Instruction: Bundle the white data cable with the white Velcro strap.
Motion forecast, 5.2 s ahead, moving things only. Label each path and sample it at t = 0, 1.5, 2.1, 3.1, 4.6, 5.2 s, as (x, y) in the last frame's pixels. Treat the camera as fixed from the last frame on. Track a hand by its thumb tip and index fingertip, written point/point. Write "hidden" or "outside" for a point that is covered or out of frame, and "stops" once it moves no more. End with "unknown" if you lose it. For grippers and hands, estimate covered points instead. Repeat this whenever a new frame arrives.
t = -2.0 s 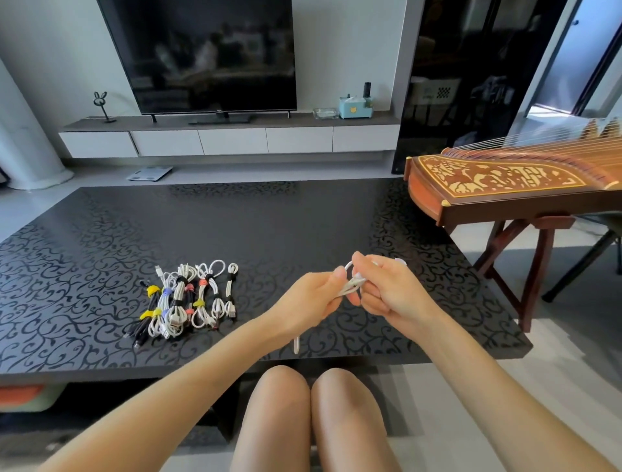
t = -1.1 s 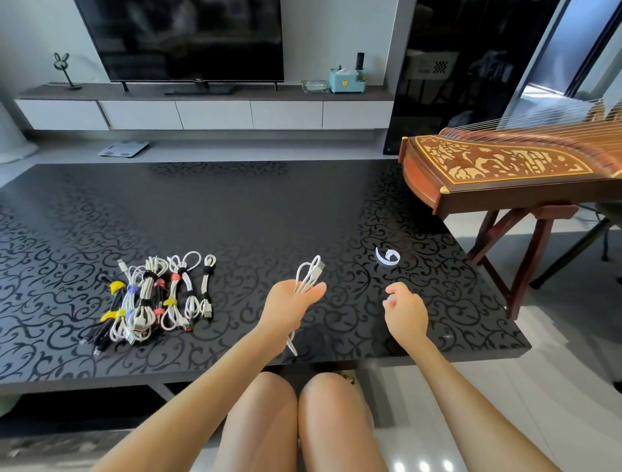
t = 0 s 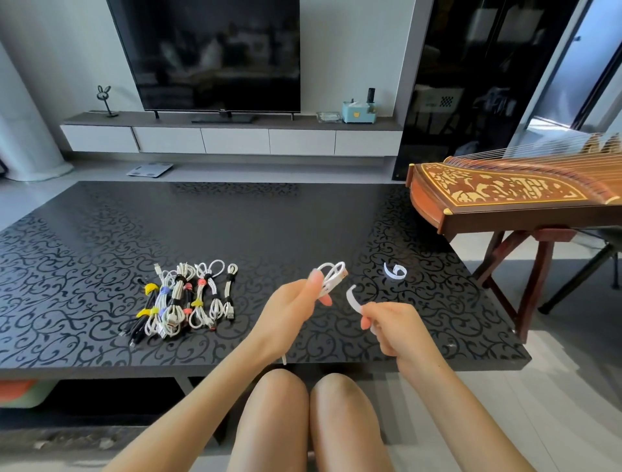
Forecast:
white data cable: (316, 290) (340, 291) (339, 294) (354, 298) (375, 316) (374, 331)
white Velcro strap: (356, 303) (364, 278) (356, 283) (370, 304) (375, 311) (391, 315)
left hand: (321, 269)/(328, 306) (338, 273)/(340, 278) (347, 277)/(354, 283) (349, 296)/(347, 302) (372, 295)/(369, 309) (384, 306)/(390, 346)
right hand: (364, 314)/(365, 328) (361, 273)/(361, 254) (354, 274)/(349, 269) (370, 298)/(380, 323) (377, 310)/(371, 330) (393, 317)/(385, 334)

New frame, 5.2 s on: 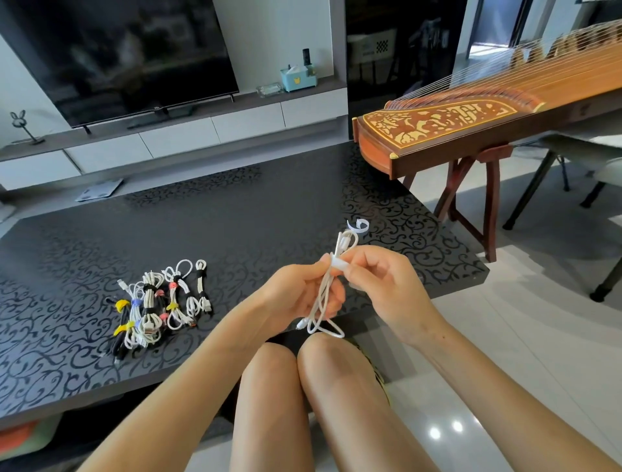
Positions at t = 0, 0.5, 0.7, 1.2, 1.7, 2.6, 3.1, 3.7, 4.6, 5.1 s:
white data cable: (328, 282) (326, 266) (330, 278) (311, 298) (303, 293) (318, 299) (278, 314) (283, 293) (309, 254) (282, 254)
white Velcro strap: (338, 263) (339, 273) (338, 273) (307, 282) (314, 286) (313, 285) (301, 284) (307, 284) (319, 268) (285, 274)
left hand: (333, 257)/(343, 291) (325, 254)/(328, 280) (333, 266)/(334, 291) (306, 291)/(310, 315) (311, 276)/(300, 297) (307, 293)/(300, 308) (297, 282)/(299, 293) (304, 279)/(302, 291) (305, 229)/(314, 240) (289, 231)/(295, 239)
right hand: (338, 264)/(335, 281) (344, 292)/(341, 302) (339, 278)/(328, 281) (302, 274)/(301, 278) (327, 295)/(323, 288) (291, 260)/(305, 273) (303, 284)/(307, 277) (307, 268)/(320, 277) (317, 259)/(312, 276) (359, 228)/(361, 232)

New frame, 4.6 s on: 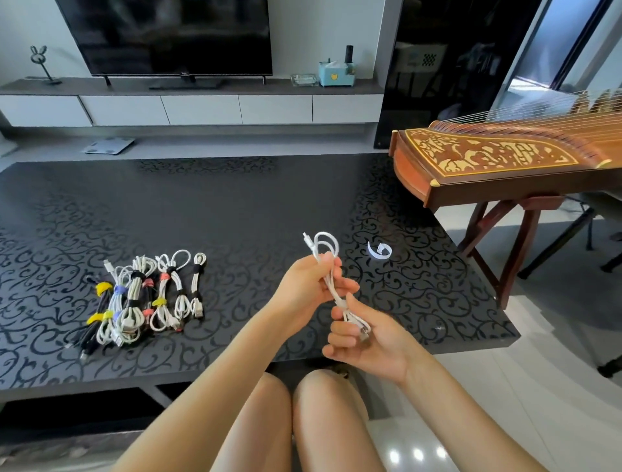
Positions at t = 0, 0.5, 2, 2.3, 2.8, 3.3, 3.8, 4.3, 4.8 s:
white data cable: (331, 285) (297, 272) (309, 316) (320, 345) (319, 340) (323, 342) (334, 308) (370, 287) (303, 319)
white Velcro strap: (341, 305) (296, 297) hidden hidden hidden hidden hidden hidden (292, 335)
white Velcro strap: (379, 251) (378, 248) (317, 307) (329, 318) (326, 325) (328, 320) (344, 261) (355, 249) (339, 303)
left hand: (332, 253)/(341, 270) (309, 247)/(314, 258) (312, 287)/(317, 306) (330, 313)/(333, 327) (323, 303)/(330, 326) (320, 303)/(313, 336) (331, 297)/(323, 292) (341, 282)/(336, 306) (333, 288)/(339, 298)
right hand: (340, 293)/(333, 314) (382, 254)/(383, 259) (328, 326)/(317, 329) (330, 312)/(331, 289) (323, 303)/(326, 307) (332, 286)/(326, 307) (363, 195)/(362, 224) (359, 229)/(365, 238) (345, 322)/(345, 335)

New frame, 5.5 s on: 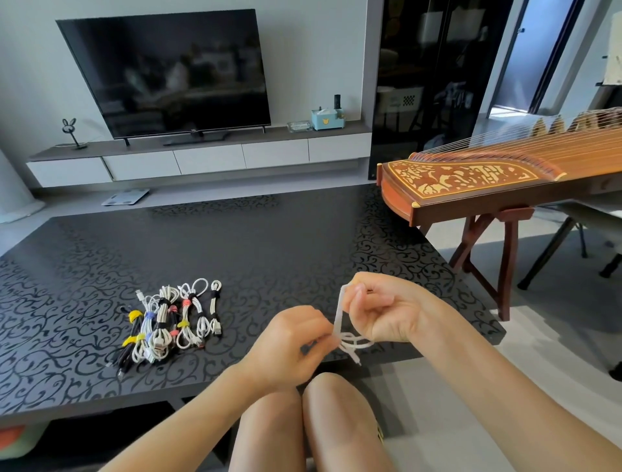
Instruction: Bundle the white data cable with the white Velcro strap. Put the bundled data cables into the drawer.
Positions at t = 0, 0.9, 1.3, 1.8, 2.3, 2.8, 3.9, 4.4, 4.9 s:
white data cable: (345, 341) (313, 331) (352, 312) (319, 308) (296, 312) (317, 285) (320, 310) (224, 318) (187, 310)
white Velcro strap: hidden (307, 340) (302, 337) (296, 333) (289, 329) hidden (314, 322) (224, 330) (212, 331)
white Velcro strap: (339, 313) (336, 300) (327, 296) (315, 292) (310, 281) (318, 280) (322, 289) hidden hidden
left hand: (334, 331)/(323, 341) (324, 296)/(330, 310) (324, 309)/(331, 317) (319, 304)/(318, 317) (304, 280)/(317, 283) (306, 279)/(312, 292) (242, 295)/(248, 281) (111, 343)/(114, 344) (51, 411)/(53, 409)
right hand: (341, 292)/(362, 283) (338, 315)/(331, 340) (337, 317)/(335, 339) (386, 253)/(366, 279) (320, 278)/(315, 292) (321, 279)/(317, 304) (322, 278)/(312, 293) (210, 289)/(210, 307) (149, 343)/(158, 346)

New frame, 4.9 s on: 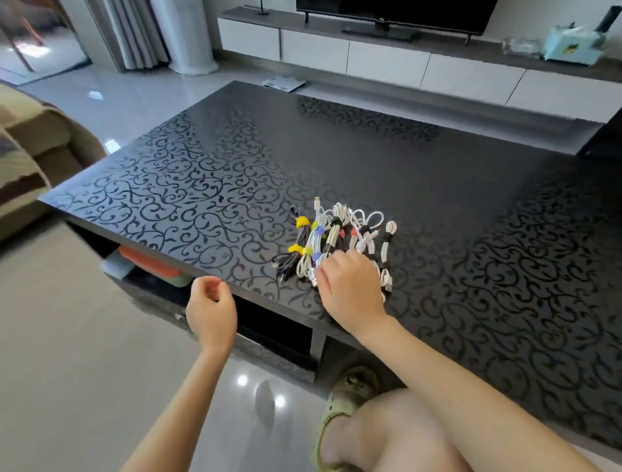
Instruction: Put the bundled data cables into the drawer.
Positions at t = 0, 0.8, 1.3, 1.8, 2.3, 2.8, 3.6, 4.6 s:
white data cable: (363, 247) (359, 264) (359, 264) (359, 264) (359, 264) (357, 263) (289, 342) (235, 426)
white Velcro strap: (382, 285) (362, 278) (362, 278) (362, 278) hidden hidden hidden hidden
black drawer: hidden (204, 327) (202, 327) (159, 383) (138, 409) stops
pair of bundled white cables: (377, 248) (377, 248) (377, 248) (377, 248) (377, 248) (366, 238) (276, 318) (240, 408)
left hand: (219, 282)/(221, 281) (215, 359)/(217, 332) (215, 357)/(218, 332) (185, 417)/(187, 413) (264, 292)/(256, 308) (338, 227)/(314, 222) (247, 270)/(253, 264) (188, 388)/(189, 375)
right hand: (322, 268)/(332, 277) (289, 330)/(284, 335) (295, 337)/(293, 344) (269, 337)/(274, 343) (359, 291)/(361, 295) (338, 255)/(380, 247) (273, 358)/(286, 340) (225, 362)/(231, 368)

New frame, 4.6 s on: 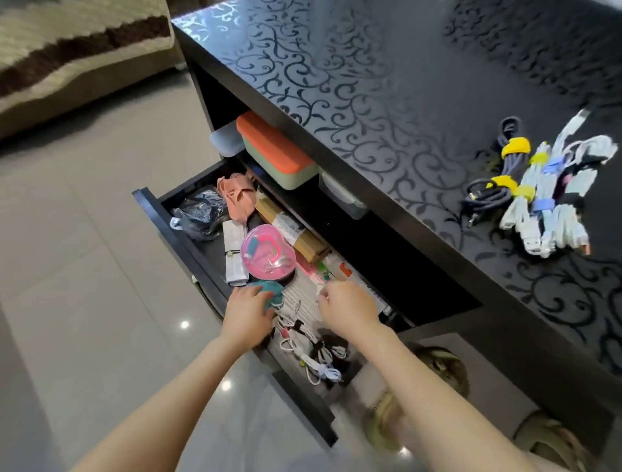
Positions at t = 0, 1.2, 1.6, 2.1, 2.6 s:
bunch of bundled black and white cables: (539, 187) (485, 218) (319, 289) (310, 310) (311, 318)
left hand: (272, 303)/(273, 290) (523, 225)/(516, 241) (334, 295)/(310, 290) (319, 324)/(305, 330) (288, 326)/(288, 334)
right hand: (324, 295)/(326, 304) (502, 245)/(497, 219) (336, 303)/(344, 298) (340, 326)/(333, 303) (315, 340)/(329, 326)

